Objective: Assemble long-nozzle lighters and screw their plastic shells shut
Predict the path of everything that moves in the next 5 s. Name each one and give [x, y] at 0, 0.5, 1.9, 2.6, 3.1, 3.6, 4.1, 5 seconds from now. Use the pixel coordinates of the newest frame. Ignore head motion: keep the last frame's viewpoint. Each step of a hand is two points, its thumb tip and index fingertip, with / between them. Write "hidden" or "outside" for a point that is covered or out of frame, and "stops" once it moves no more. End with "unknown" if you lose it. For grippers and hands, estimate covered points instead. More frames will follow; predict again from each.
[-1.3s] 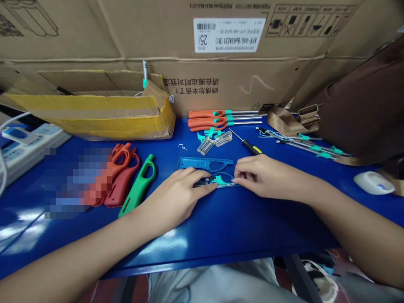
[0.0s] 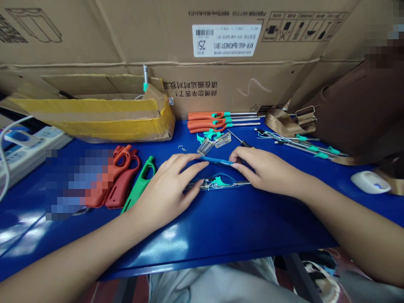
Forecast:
blue plastic lighter shell half: [211, 160] [219, 174] [213, 183] [212, 182] [212, 181] [208, 182] [211, 190] [212, 186]
left hand: [202, 180]/[209, 164] [204, 185]/[209, 170] [203, 192]/[205, 180] [206, 190]/[202, 189] [208, 187]/[197, 190] [206, 175]/[198, 193] [213, 199]/[210, 191] [214, 199]/[206, 192]
right hand: [234, 165]/[234, 166] [231, 181]/[222, 167] [225, 191]/[219, 178] [226, 186]/[227, 184] [231, 182]/[232, 183] [229, 196]/[222, 174] [229, 192]/[224, 184] [234, 186]/[239, 188]

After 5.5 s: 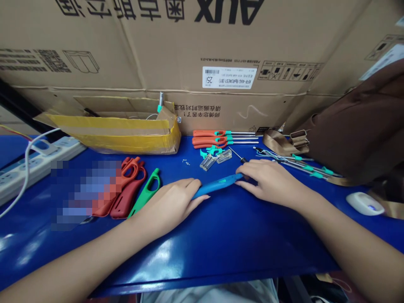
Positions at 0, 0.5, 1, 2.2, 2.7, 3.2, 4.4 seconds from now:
blue plastic lighter shell half: [215, 185] [212, 192] [214, 193] [216, 197] [229, 196] [232, 196] [226, 198]
blue long-nozzle lighter body: [222, 184] [222, 191] [225, 192] [229, 196] [240, 195] [243, 195] [235, 194]
black and yellow screwdriver: [244, 161] [244, 161] [249, 165] [223, 176] [250, 162] [254, 164] [254, 191]
left hand: [207, 199]/[198, 196] [204, 200]/[200, 192] [202, 202]/[204, 191] [206, 207]/[210, 195] [211, 210]/[215, 197] [213, 196]/[214, 197] [217, 212]/[215, 202]
right hand: [239, 181]/[239, 179] [236, 188]/[239, 177] [253, 171]/[254, 166] [225, 183]/[221, 173] [255, 155]/[251, 157] [268, 146]/[256, 156] [241, 202]/[242, 187]

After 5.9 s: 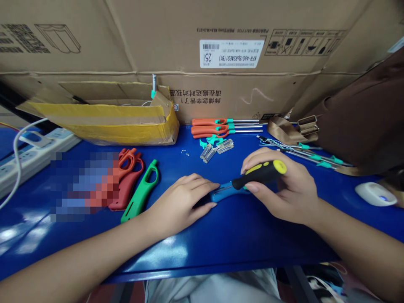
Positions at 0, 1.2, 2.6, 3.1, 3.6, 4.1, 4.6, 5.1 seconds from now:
black and yellow screwdriver: [256, 175] [255, 177] [257, 187] [255, 178] [255, 181] [253, 176] [253, 182] [253, 182]
right hand: [243, 185]/[247, 173] [250, 193]/[247, 155] [247, 196]/[240, 167] [259, 184]/[246, 147] [267, 189]/[260, 139] [256, 188]/[253, 143] [250, 195]/[257, 149] [248, 189]/[244, 156]

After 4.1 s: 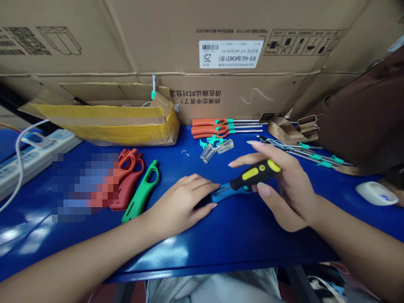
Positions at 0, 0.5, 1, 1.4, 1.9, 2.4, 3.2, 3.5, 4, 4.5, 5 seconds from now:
blue long-nozzle lighter body: [242, 190] [235, 185] [239, 192] [238, 192] [237, 183] [241, 191] [241, 192] [238, 183] [240, 191] [238, 193] [243, 190]
black and yellow screwdriver: [252, 176] [253, 181] [253, 182] [252, 182] [254, 184] [253, 179] [256, 180] [257, 184] [257, 179] [254, 181] [247, 169]
right hand: [256, 188]/[253, 143] [250, 194]/[256, 149] [248, 188]/[244, 156] [247, 192]/[243, 162] [247, 193]/[239, 164] [254, 189]/[251, 147] [263, 187]/[250, 146] [248, 193]/[242, 160] [254, 188]/[249, 149] [251, 197]/[251, 152] [239, 179]/[229, 149]

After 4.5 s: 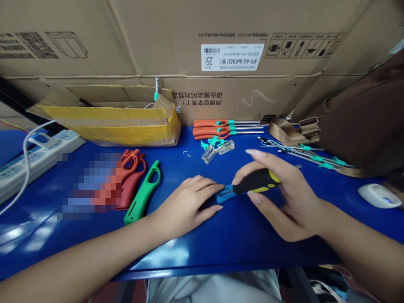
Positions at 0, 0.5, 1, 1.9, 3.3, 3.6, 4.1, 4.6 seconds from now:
black and yellow screwdriver: [254, 182] [248, 170] [236, 161] [245, 179] [240, 184] [239, 176] [240, 180] [240, 181]
left hand: [221, 208]/[225, 191] [223, 206]/[229, 189] [225, 202]/[225, 191] [227, 209]/[230, 196] [226, 207]/[232, 192] [226, 208]/[231, 195] [224, 207]/[230, 200] [225, 207]/[230, 195]
right hand: [251, 198]/[251, 153] [240, 179]/[230, 150] [222, 175]/[218, 142] [232, 188]/[234, 153] [235, 191]/[224, 170] [248, 182]/[227, 149] [238, 188]/[228, 167] [253, 188]/[235, 158]

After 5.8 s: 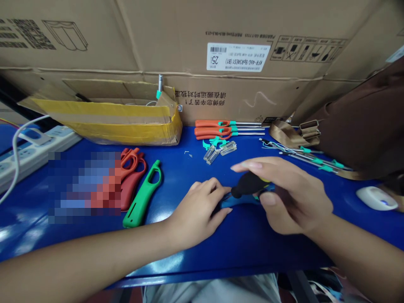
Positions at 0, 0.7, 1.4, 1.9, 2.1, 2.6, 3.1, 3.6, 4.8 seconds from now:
blue long-nozzle lighter body: [247, 199] [241, 201] [245, 200] [233, 202] [245, 199] [233, 203] [235, 203] [251, 198] [235, 205]
black and yellow screwdriver: [250, 184] [252, 185] [251, 188] [254, 193] [250, 178] [253, 200] [253, 193] [256, 179] [250, 194]
right hand: [252, 195]/[242, 175] [242, 192]/[239, 171] [253, 196]/[236, 180] [239, 204]/[233, 184] [259, 188]/[234, 157] [243, 205]/[233, 193] [244, 207]/[229, 179] [259, 188]/[234, 156] [245, 205]/[230, 181]

